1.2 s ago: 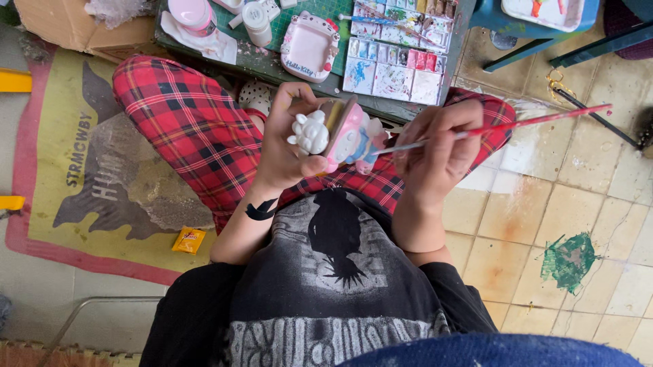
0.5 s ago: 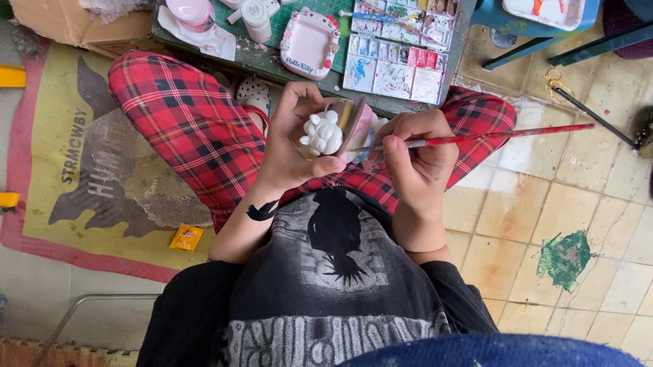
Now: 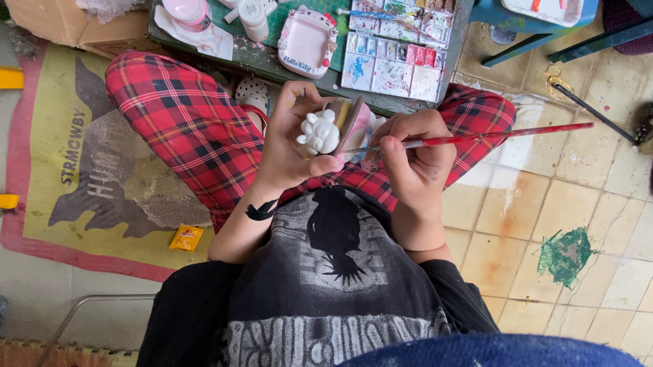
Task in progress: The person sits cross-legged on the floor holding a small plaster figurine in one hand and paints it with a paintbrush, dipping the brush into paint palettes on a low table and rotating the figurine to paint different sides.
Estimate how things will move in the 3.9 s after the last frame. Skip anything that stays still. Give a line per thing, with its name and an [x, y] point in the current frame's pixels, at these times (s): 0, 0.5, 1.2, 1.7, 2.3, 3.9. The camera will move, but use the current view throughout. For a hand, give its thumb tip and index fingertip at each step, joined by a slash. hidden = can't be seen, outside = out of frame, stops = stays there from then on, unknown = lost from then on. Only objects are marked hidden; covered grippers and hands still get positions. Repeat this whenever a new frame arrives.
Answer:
pink and blue plaster figurine: [340, 133] [340, 131] [342, 134] [345, 132] [287, 100] [215, 81]
red-handled paintbrush: [469, 138] [470, 134] [480, 131] [496, 147] [473, 157] hidden
left hand: [337, 162]/[316, 98] [335, 162]/[315, 97] [337, 164]/[319, 98] [332, 157]/[319, 98] [276, 129]/[265, 77] [194, 96]/[200, 61]
right hand: [386, 137]/[397, 139] [395, 128]/[404, 127] [411, 116]/[417, 120] [483, 131]/[476, 121] [491, 155]/[469, 130] unknown

